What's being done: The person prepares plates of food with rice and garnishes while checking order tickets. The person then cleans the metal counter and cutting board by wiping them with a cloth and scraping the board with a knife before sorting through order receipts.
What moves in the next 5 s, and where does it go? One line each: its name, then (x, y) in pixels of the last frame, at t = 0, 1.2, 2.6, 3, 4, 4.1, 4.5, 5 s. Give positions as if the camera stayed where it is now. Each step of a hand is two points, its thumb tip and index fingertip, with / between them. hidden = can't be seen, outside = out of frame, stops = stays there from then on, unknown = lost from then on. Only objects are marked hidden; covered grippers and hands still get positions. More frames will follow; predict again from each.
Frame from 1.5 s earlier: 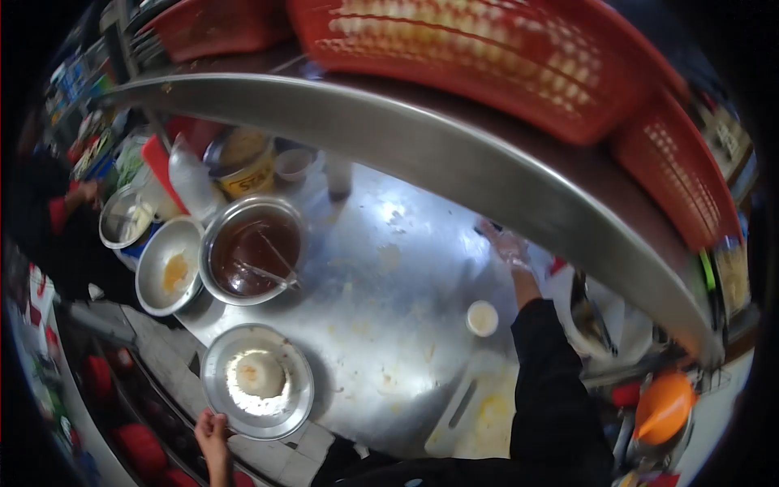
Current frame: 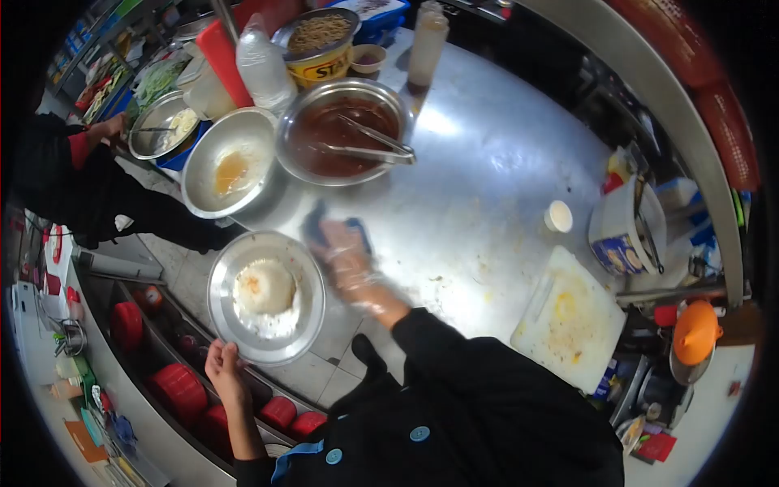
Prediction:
metal plate with rice mound: (265, 297) (277, 280) (422, 221) (424, 212) stops
dark blue cloth: (335, 231) (384, 291) (489, 347) (597, 385) (543, 341) (529, 314) (524, 311) (518, 308)
white cutting board: (570, 319) (570, 319) (570, 319) (580, 329) (640, 337) (639, 335) (643, 320) (640, 310)
left hand: (231, 343)/(230, 343) (243, 337)/(243, 337) (459, 286)/(459, 273) (536, 309)/(529, 297) (665, 330)/(667, 313) (666, 324)/(666, 310) (684, 311)/(679, 292) (686, 298)/(679, 275)
right hand: (334, 258)/(323, 237) (401, 296)/(395, 281) (475, 369)/(466, 352) (588, 403)/(598, 387) (525, 369)/(531, 347) (506, 323)/(507, 303) (597, 318)/(605, 311) (618, 319)/(626, 314)

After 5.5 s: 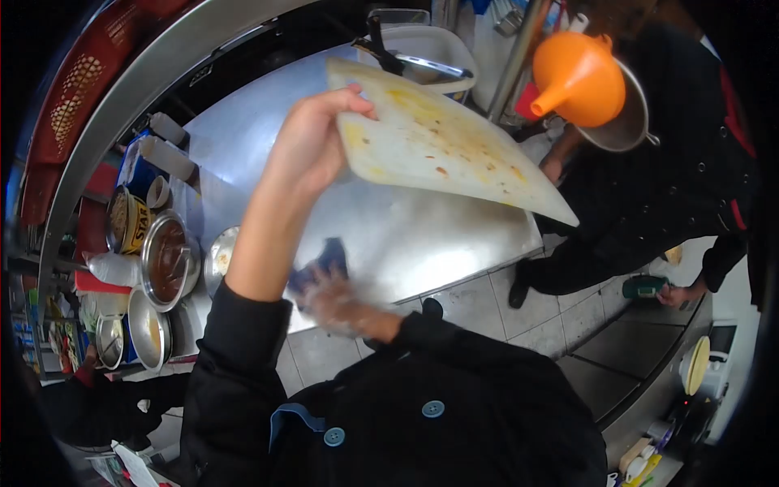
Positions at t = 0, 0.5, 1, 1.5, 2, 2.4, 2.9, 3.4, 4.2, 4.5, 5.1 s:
dark blue cloth: (320, 268) (379, 261) (456, 252) (543, 241) (349, 100) (306, 157) (329, 172) (494, 171) (552, 177) (558, 203) (262, 123)
white cutting board: (444, 144) (425, 159) (415, 225) (417, 240) (417, 246) (417, 246) (417, 246) (417, 246) (428, 241) (429, 236) (360, 210)
small paper cup: (330, 153) (330, 153) (330, 153) (330, 153) (285, 170) (262, 172) (315, 124) stops
left hand: (362, 102)/(365, 87) (346, 125)/(352, 104) (334, 243)/(331, 201) (318, 252)/(310, 233) (290, 180)/(279, 150) (270, 178)/(255, 148) (324, 135)/(310, 109) (327, 234)/(321, 228) (332, 256)/(319, 265) (331, 264)/(319, 275) (342, 255)/(331, 265)
right hand: (318, 297)/(305, 280) (546, 237)/(548, 223) (540, 290)/(541, 276) (538, 229)/(550, 220) (327, 110)/(327, 93) (289, 163)/(279, 154) (334, 167)/(327, 159) (515, 181)/(506, 167) (569, 177)/(570, 166) (575, 178)/(575, 171) (304, 33)/(303, 23)

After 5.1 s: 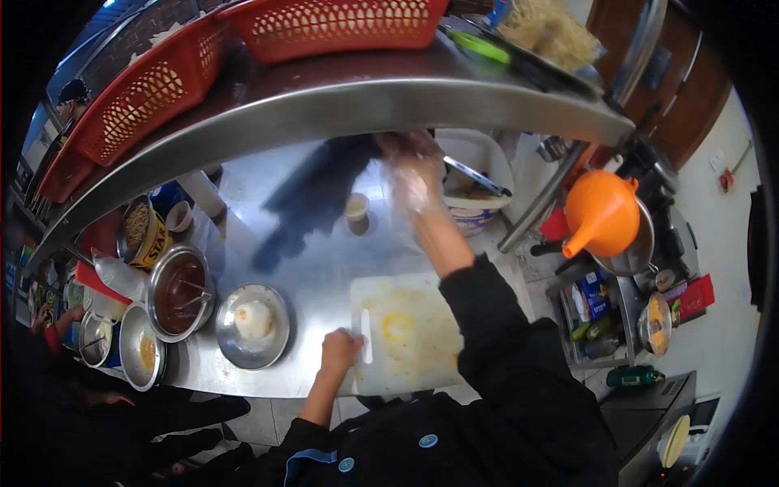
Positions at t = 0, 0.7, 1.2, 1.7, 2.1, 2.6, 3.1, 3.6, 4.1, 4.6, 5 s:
dark blue cloth: (310, 195) (356, 167) stops
white cutting board: (414, 331) (414, 331) (414, 331) (523, 345) (523, 346) (527, 349) (525, 344) (521, 347) (520, 364) (520, 372) (522, 372)
cleaver knife: hidden (473, 160) (480, 295) (469, 361) (469, 409) (455, 385) (500, 345) (555, 304) (493, 323) (435, 342) (552, 309)
left hand: (362, 338)/(350, 345) (382, 326)/(368, 331) (408, 396)/(403, 404) (426, 395)/(429, 398) (419, 397)/(426, 393) (424, 393)/(429, 395) (417, 391)/(420, 393) (411, 397)/(413, 397) (421, 404)/(422, 405) (420, 407)/(421, 410) (416, 405)/(417, 410)
right hand: (391, 138)/(389, 124) (460, 137)/(463, 126) (507, 346)/(501, 332) (492, 398)/(499, 368) (492, 431)/(481, 415) (483, 404)/(477, 384) (509, 379)/(506, 360) (556, 339)/(554, 327) (489, 366)/(488, 347) (458, 366)/(458, 345) (552, 316)/(555, 301)

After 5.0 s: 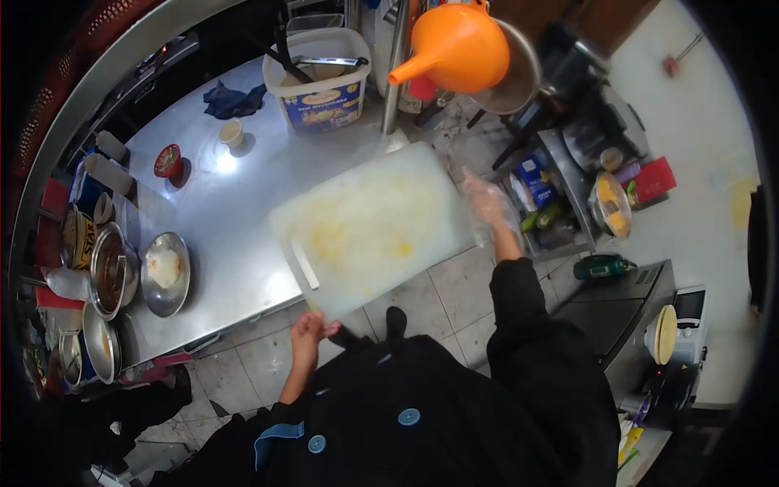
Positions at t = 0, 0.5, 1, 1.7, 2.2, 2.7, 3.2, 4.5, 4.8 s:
white cutting board: (371, 229) (385, 217) (387, 217) (379, 226) (373, 229) (367, 231) (380, 217) (276, 244) (276, 244)
cleaver knife: (460, 183) (363, 267) (369, 282) (458, 185) (454, 179) (433, 162) (418, 196) (350, 68) (363, 48)
left hand: (316, 311)/(322, 316) (329, 304)/(332, 307) (328, 305)/(334, 310) (319, 309)/(325, 313) (318, 310)/(318, 308) (319, 312)/(320, 311) (324, 298)/(326, 297) (218, 319)/(214, 311) (230, 343)/(224, 338)
right hand: (461, 189)/(461, 174) (401, 292)/(392, 270) (423, 299)/(412, 284) (473, 208)/(470, 198) (461, 211)/(459, 192) (434, 193)/(437, 178) (439, 240)/(439, 222) (340, 63)/(330, 75) (335, 47)/(331, 46)

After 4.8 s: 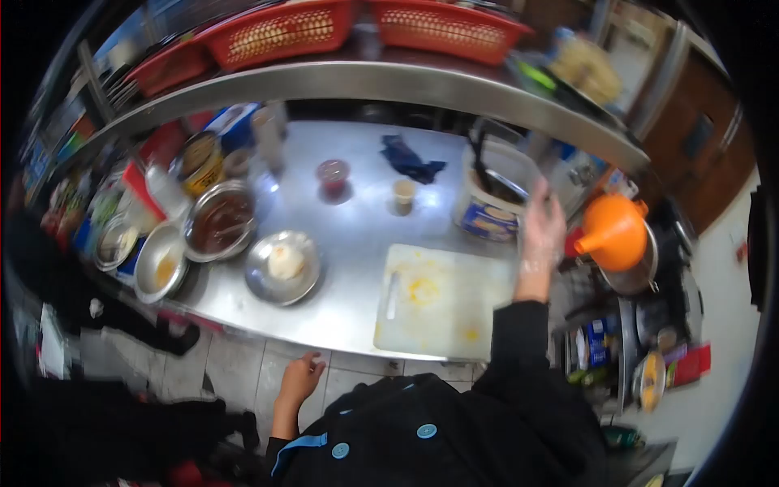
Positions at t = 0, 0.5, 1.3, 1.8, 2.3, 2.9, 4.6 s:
cleaver knife: (543, 189) (517, 193) (517, 193) hidden hidden hidden hidden
small red bowl of soup: (332, 174) (332, 174) (326, 173) (332, 179) (334, 188) (260, 428) outside
left hand: (324, 364)/(319, 355) (353, 452)/(345, 454) outside outside outside outside outside
right hand: (548, 195)/(541, 188) (367, 297)/(361, 289) (328, 185)/(327, 144) (322, 196)/(312, 162) (320, 233)/(299, 195) (290, 462)/(224, 439) (290, 442)/(287, 439)

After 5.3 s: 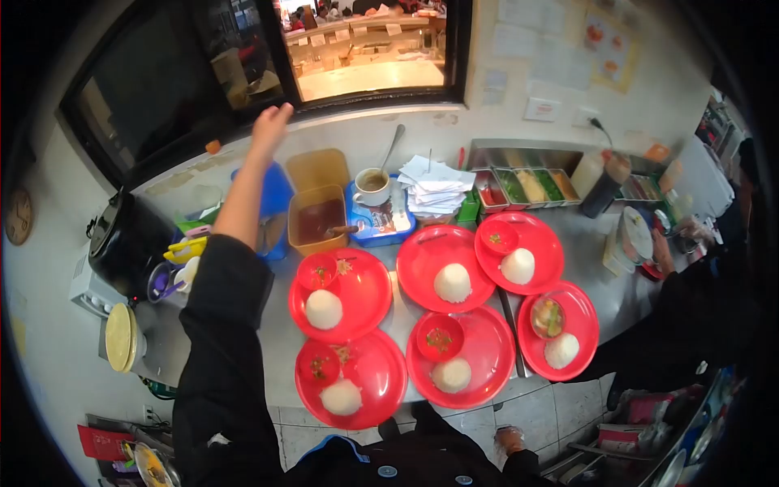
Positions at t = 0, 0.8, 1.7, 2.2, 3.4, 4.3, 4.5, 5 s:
black-framed sliding window pane: (219, 67) (285, 48) (312, 29) stops
stack of receipts on a spike: (435, 185) (435, 185) (435, 185) (441, 189) (237, 338) stops
left hand: (288, 105)/(281, 109) (373, 54)/(363, 60) (385, 240)/(393, 216) (435, 165)/(421, 153) (214, 320)/(192, 309) (458, 182)/(463, 183) (454, 181)/(459, 180) (472, 149)/(474, 140)
right hand: (498, 434)/(502, 435) (488, 435)/(493, 434) (467, 482)/(471, 477) (486, 466)/(485, 463) (509, 435)/(513, 436) (500, 452)/(489, 452) (492, 447)/(487, 446) (482, 443)/(483, 442)

